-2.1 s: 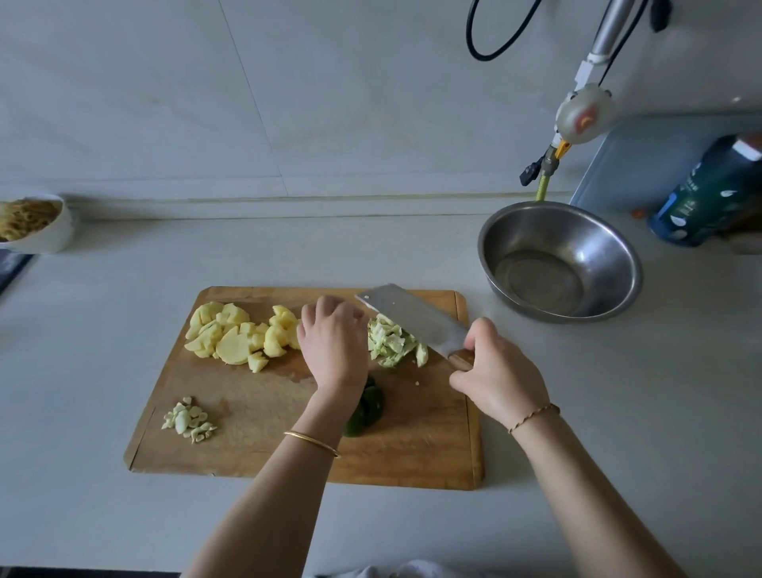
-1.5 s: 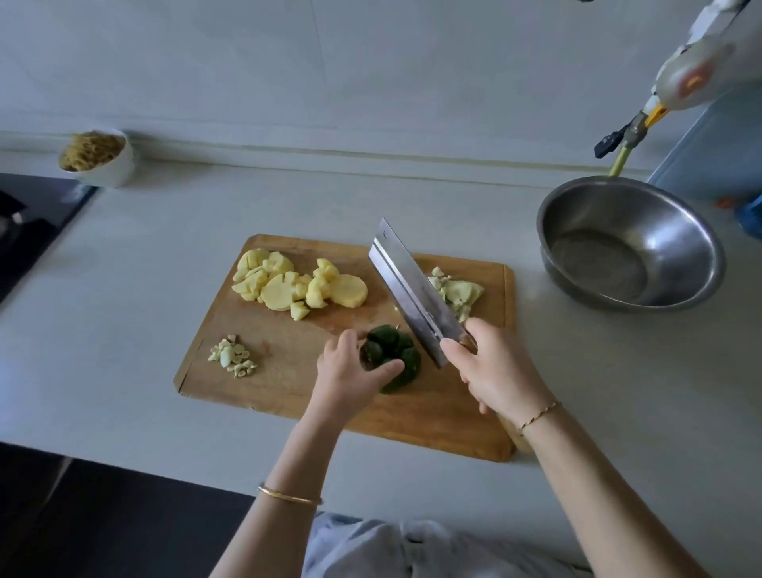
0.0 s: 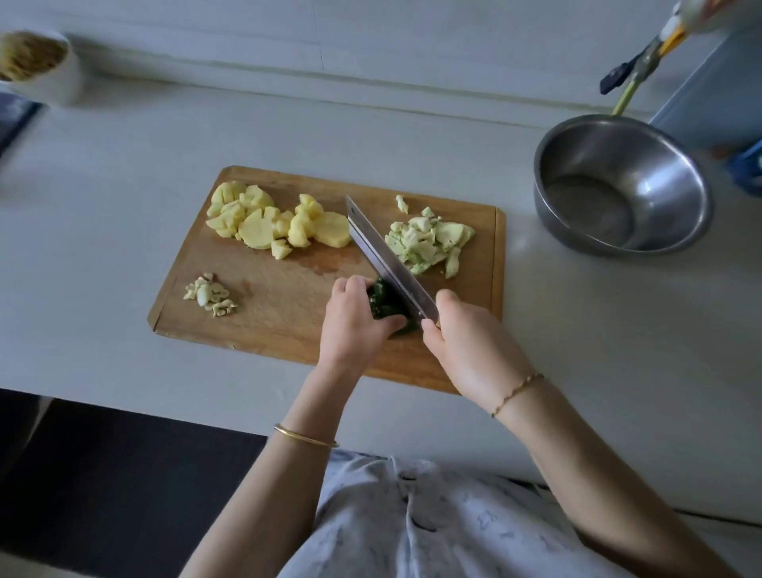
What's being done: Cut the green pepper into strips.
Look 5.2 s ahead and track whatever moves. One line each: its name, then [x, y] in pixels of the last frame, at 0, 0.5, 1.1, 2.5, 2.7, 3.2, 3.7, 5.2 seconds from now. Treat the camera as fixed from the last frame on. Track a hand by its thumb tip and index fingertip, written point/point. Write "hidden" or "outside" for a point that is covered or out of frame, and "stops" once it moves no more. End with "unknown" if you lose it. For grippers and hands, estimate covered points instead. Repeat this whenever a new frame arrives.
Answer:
steel cleaver with wooden handle: [399, 272] [402, 278] [410, 286] [401, 284] [393, 272] [396, 287] [392, 292] [368, 273]
green pepper: [389, 305] [389, 305] [391, 304] [351, 311] [346, 306] [358, 308] [369, 310] [360, 305]
left hand: [404, 314]/[374, 284] [402, 312]/[371, 283] [402, 311]/[370, 285] [353, 322]/[347, 273] [331, 309]/[336, 283] [357, 288]/[352, 284] [354, 298]/[343, 290] [346, 296]/[340, 285]
right hand: [426, 312]/[444, 322] [431, 306]/[446, 321] [442, 320]/[455, 330] [430, 319]/[451, 334] [426, 310]/[440, 320] [423, 321]/[448, 338] [414, 329]/[437, 349] [394, 313]/[407, 325]

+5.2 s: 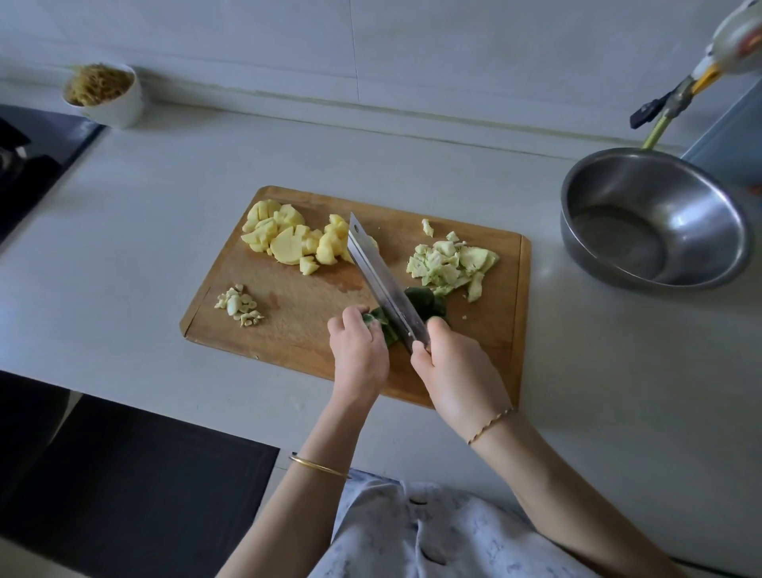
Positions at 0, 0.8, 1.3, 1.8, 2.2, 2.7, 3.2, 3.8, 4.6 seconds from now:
steel cleaver with wooden handle: [393, 293] [395, 310] [404, 294] [392, 300] [401, 323] [379, 305] [395, 305] [387, 310] [380, 306]
left hand: [369, 314]/[363, 303] [372, 319]/[369, 304] [365, 327]/[360, 317] [368, 326]/[359, 318] [367, 323]/[361, 317] [360, 333]/[355, 319] [363, 326]/[357, 323] stops
right hand: [417, 334]/[429, 346] [419, 350]/[429, 362] [431, 333]/[448, 351] [419, 343]/[436, 361] [426, 357]/[436, 369] [406, 342]/[419, 358] [427, 345]/[451, 365] [417, 342]/[433, 359] [410, 339]/[419, 350]

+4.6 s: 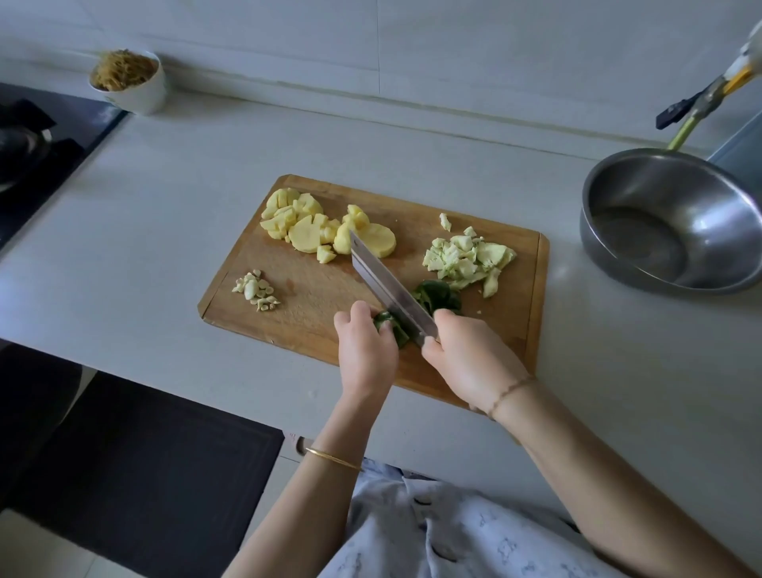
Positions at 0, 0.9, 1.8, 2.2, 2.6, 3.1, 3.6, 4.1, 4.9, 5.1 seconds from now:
steel cleaver with wooden handle: [399, 297] [411, 279] [397, 299] [392, 283] [403, 284] [400, 295] [383, 293] [381, 297] [433, 247] [443, 250]
green pepper: [393, 327] [391, 325] [389, 327] [392, 328] [385, 322] [385, 324] [389, 317] [392, 317] [399, 314] [407, 309]
left hand: [380, 315]/[376, 311] [374, 322]/[367, 314] [378, 318]/[373, 318] [376, 329]/[374, 319] [371, 317]/[366, 313] [369, 313]/[370, 307] [364, 318]/[367, 315] [365, 321]/[371, 319] [373, 331]/[369, 298] [410, 325]/[382, 268]
right hand: [427, 330]/[436, 342] [441, 322]/[459, 339] [424, 330]/[434, 344] [414, 324]/[424, 337] [429, 327]/[446, 346] [429, 336]/[448, 353] [412, 331]/[423, 341] [408, 332]/[417, 341] [460, 292]/[480, 310] [470, 295]/[489, 312]

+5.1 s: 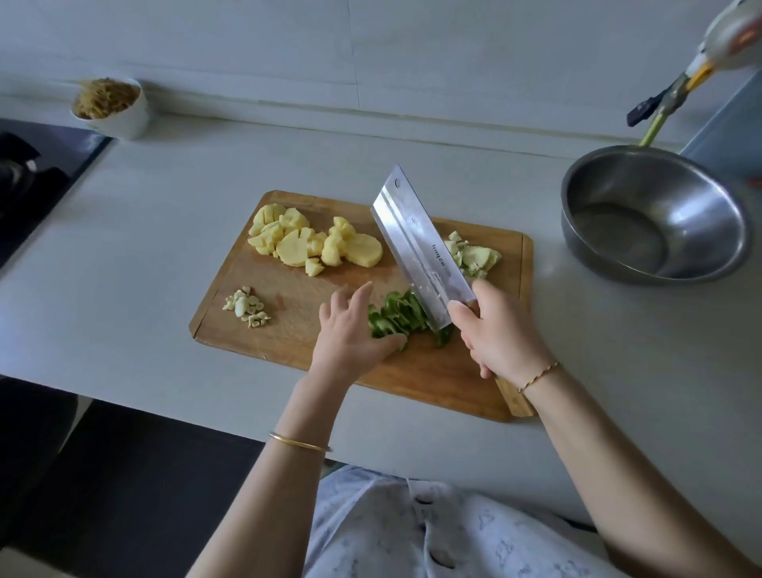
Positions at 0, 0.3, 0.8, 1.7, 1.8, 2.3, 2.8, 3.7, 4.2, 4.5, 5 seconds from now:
steel cleaver with wooden handle: [426, 256] [435, 255] [432, 256] [429, 262] [430, 262] [430, 265] [426, 266] [417, 304] [404, 303] [404, 301] [412, 297]
green pepper: [396, 316] [406, 314] [399, 326] [400, 326] [402, 325] [407, 322] [410, 334] [385, 329] [371, 328] stops
left hand: [400, 332]/[369, 277] [413, 326]/[400, 281] [402, 341]/[385, 278] [395, 363]/[393, 281] [412, 348]/[402, 280] [418, 326]/[404, 293] [406, 315]/[398, 307] [364, 309]/[350, 305] [389, 364]/[338, 290] [391, 362]/[347, 289] [361, 299]/[343, 280]
right hand: [455, 299]/[475, 315] [461, 298]/[479, 317] [459, 302]/[478, 320] [454, 305]/[473, 324] [455, 306]/[476, 325] [455, 307]/[473, 327] [450, 308]/[466, 328] [441, 336]/[460, 354] [431, 341]/[452, 356] [430, 334]/[448, 347] [439, 329]/[463, 347]

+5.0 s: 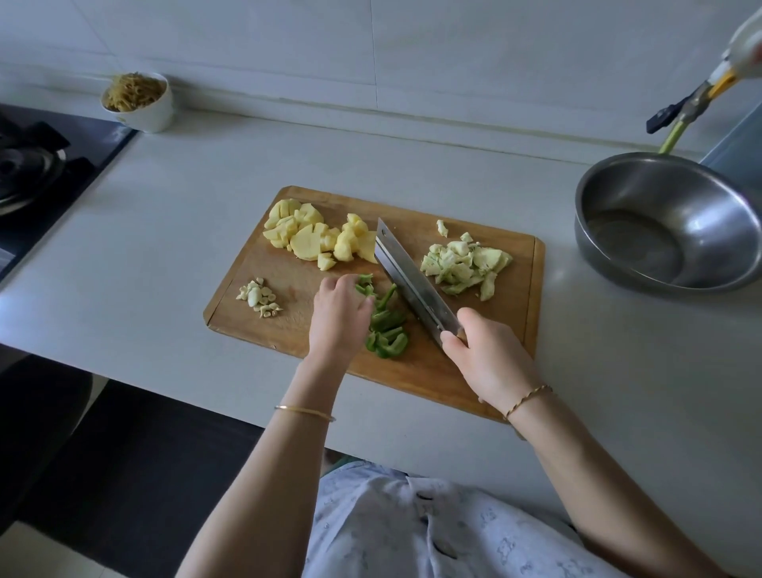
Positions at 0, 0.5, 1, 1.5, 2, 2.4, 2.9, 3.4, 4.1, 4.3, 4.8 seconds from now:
steel cleaver with wooden handle: [421, 293] [421, 284] [418, 289] [415, 296] [416, 291] [416, 285] [414, 298] [404, 305] [394, 299] [391, 293] [397, 290]
green pepper: [383, 319] [386, 320] [388, 322] [389, 329] [396, 327] [393, 324] [386, 322] [360, 317] [333, 304] [336, 308] [351, 316]
left hand: [370, 294]/[354, 275] [355, 280]/[355, 273] [378, 297]/[372, 289] [395, 367]/[376, 281] [404, 352]/[376, 282] [388, 350]/[366, 284] [391, 346]/[371, 285] [389, 337]/[371, 290] [381, 336]/[368, 296] stops
right hand: [447, 327]/[470, 345] [447, 319]/[471, 338] [442, 323]/[466, 341] [440, 330]/[464, 347] [439, 325]/[458, 342] [441, 320]/[465, 339] [430, 332]/[438, 351] [421, 337]/[423, 355] [404, 343]/[409, 358] [402, 341]/[407, 355] [415, 333]/[421, 350]

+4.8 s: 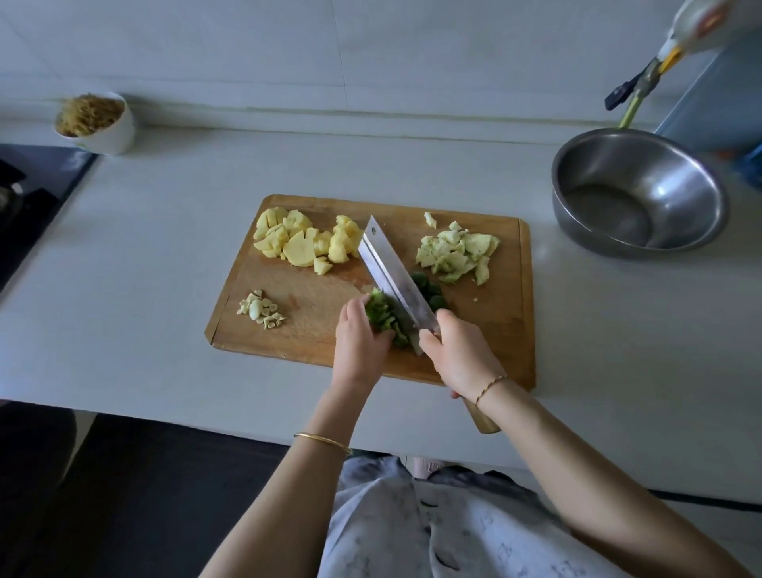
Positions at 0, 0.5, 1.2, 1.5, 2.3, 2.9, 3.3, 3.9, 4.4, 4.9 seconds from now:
steel cleaver with wooden handle: [402, 285] [440, 262] [461, 254] [473, 255] [498, 245] [478, 241] [449, 281] [455, 295] [434, 288] [414, 295]
green pepper: [385, 315] [421, 308] [433, 311] [455, 330] [508, 320] [493, 338] stops
green pepper half: [430, 292] [430, 292] [430, 292] [430, 292] [430, 292] [429, 280] [355, 270] [394, 328] [383, 318] [396, 317]
left hand: [387, 332]/[367, 298] [411, 332]/[362, 279] [432, 333]/[399, 301] [442, 342]/[416, 316] [483, 322]/[445, 295] [413, 287]/[422, 263] [349, 283]/[343, 282] [367, 324]/[374, 330] [374, 315]/[361, 303] [382, 314]/[372, 298]
right hand: [425, 324]/[433, 339] [468, 303]/[485, 317] [484, 294]/[495, 310] [494, 296]/[508, 312] [518, 291]/[540, 308] [497, 283]/[520, 302] [471, 317]/[493, 331] [485, 330]/[503, 338] [462, 320]/[484, 334] [443, 325]/[465, 340]

